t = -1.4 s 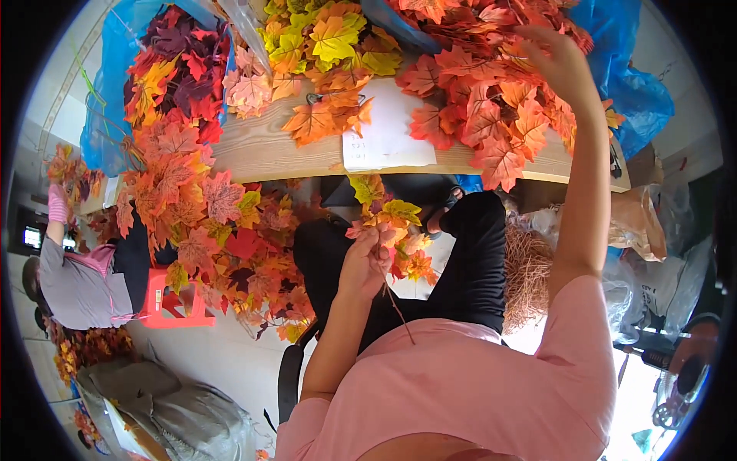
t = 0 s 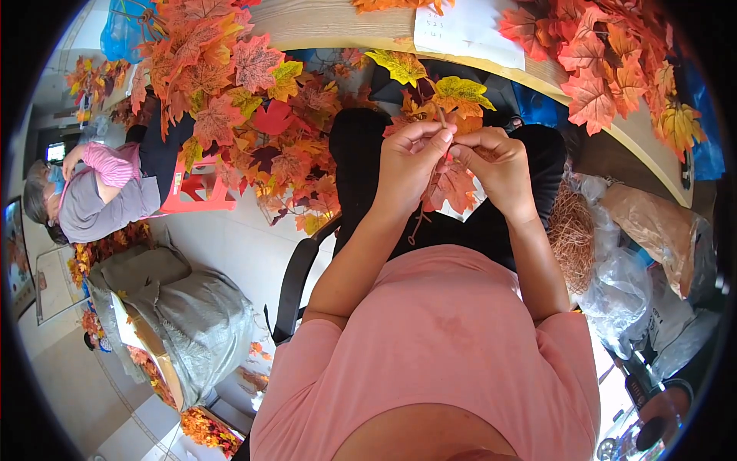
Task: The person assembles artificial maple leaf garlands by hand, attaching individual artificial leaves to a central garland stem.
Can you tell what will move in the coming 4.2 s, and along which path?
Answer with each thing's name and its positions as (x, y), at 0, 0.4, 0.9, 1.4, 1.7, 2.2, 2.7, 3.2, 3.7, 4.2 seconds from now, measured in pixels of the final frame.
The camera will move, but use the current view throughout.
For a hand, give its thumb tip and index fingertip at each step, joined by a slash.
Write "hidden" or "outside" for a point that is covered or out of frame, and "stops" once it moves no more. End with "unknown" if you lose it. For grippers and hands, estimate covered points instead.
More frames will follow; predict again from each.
artificial maple leaf garland: (438, 121) (435, 116) (413, 125) (392, 118) (397, 122) (390, 121) (421, 122) (430, 128) (436, 124) (441, 128)
red-orange maple leaf: (451, 186) (450, 184) (432, 84) (411, 75) (401, 72) (358, 58) (446, 73) (463, 94) (470, 132) (428, 116)
pale peach maple leaf: hidden hidden hidden outside outside (432, 113) (423, 155) (423, 172) (424, 177) (485, 94)
left hand: (448, 132)/(452, 128) (446, 143)/(450, 132) (410, 127)/(421, 128) (398, 127)/(406, 120) (401, 123)/(411, 118) (372, 111)/(382, 105) (409, 114)/(426, 115) (420, 124)/(434, 125) (429, 140)/(439, 139) (424, 144)/(428, 139)
right hand: (456, 153)/(456, 141) (450, 146)/(450, 138) (373, 2)/(378, 5) outside outside (474, 112)/(477, 116) (443, 144)/(438, 136) (445, 145)/(441, 144) (444, 145)/(439, 143) (446, 134)/(443, 132)

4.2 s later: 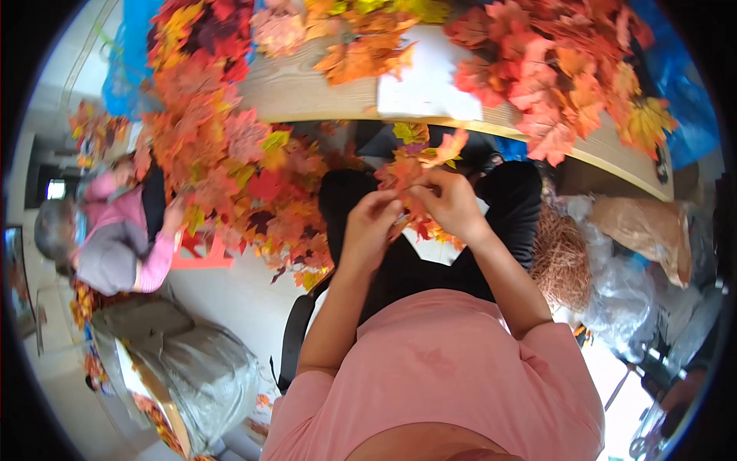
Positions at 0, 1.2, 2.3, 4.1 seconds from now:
artificial maple leaf garland: (412, 184) (416, 195) (407, 182) (347, 183)
red-orange maple leaf: (400, 175) (408, 147) (389, 174) (349, 117)
pale peach maple leaf: (449, 146) (430, 186) (426, 132) (384, 75)
red dark-veined maple leaf: hidden (610, 11) (429, 202) (419, 228)
left hand: (399, 202)/(403, 196) (397, 193)/(409, 189) (422, 187)/(423, 185) (301, 160)/(295, 144)
right hand: (417, 189)/(415, 188) outside/(615, 4) (435, 203)/(436, 198) (469, 229)/(462, 216)

